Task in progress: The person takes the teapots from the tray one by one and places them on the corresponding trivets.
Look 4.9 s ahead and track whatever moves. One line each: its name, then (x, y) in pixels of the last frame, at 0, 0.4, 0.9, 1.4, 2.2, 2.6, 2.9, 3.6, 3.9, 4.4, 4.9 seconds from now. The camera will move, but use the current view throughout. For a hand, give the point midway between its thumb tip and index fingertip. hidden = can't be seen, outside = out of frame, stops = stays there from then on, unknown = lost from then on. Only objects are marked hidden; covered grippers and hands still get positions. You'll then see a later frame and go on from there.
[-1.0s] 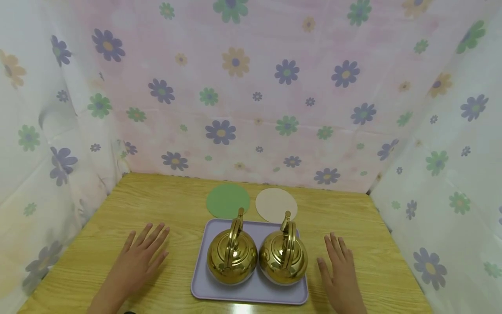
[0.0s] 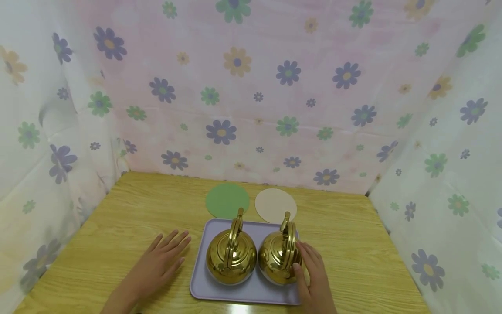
gold teapot: (282, 256) (282, 256) (282, 256) (282, 256) (280, 255) (280, 254) (280, 255) (280, 254) (280, 252) (280, 248) (281, 240)
left hand: (183, 248) (191, 250) (197, 249) stops
right hand: (290, 252) (289, 250) (289, 246) (287, 242) (282, 239) (281, 239) (284, 237) (283, 233) (284, 231) (286, 226) (286, 220)

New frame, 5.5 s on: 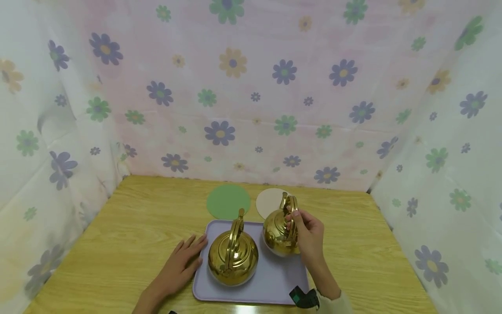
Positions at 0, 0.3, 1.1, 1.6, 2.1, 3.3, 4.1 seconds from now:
gold teapot: (283, 231) (284, 228) (284, 219) (282, 214) (281, 212) (278, 205) (277, 202)
right hand: (286, 211) (287, 206) (287, 197) (285, 190) (282, 187) (280, 182) (277, 178)

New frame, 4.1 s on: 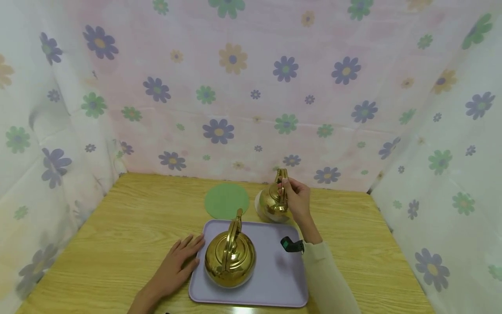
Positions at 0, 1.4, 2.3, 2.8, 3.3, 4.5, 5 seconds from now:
right hand: (276, 179) (276, 182) (277, 183) (283, 183) (289, 193) (245, 226) (235, 229)

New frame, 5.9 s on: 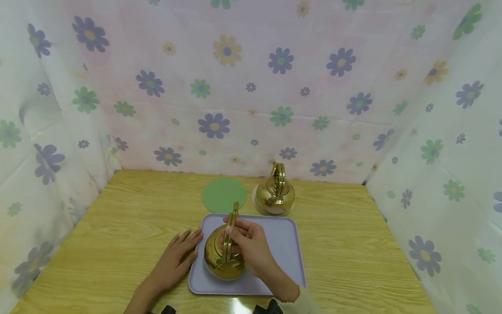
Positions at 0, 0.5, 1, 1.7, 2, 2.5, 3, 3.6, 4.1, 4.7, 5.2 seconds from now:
gold teapot: (227, 250) (227, 250) (227, 251) (228, 249) (229, 247) (230, 243) (230, 240) (231, 233) (231, 224) (230, 220) (230, 216)
right hand: (219, 224) (219, 225) (219, 226) (222, 224) (223, 222) (224, 218) (225, 214) (227, 210) (228, 206) (227, 200) (224, 194)

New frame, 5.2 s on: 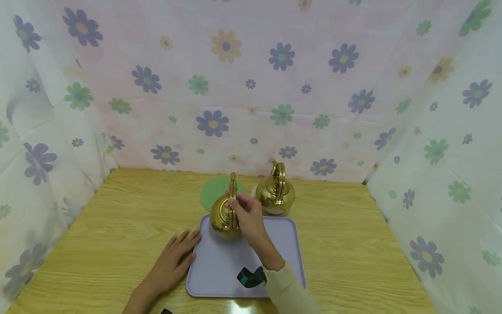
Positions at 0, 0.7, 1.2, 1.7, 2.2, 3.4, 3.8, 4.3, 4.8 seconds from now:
gold teapot: (229, 216) (227, 213) (225, 211) (225, 208) (224, 207) (223, 204) (224, 200) (222, 194) (221, 193)
right hand: (223, 195) (220, 190) (219, 187) (218, 183) (217, 181) (218, 178) (218, 175) (218, 169) (216, 166)

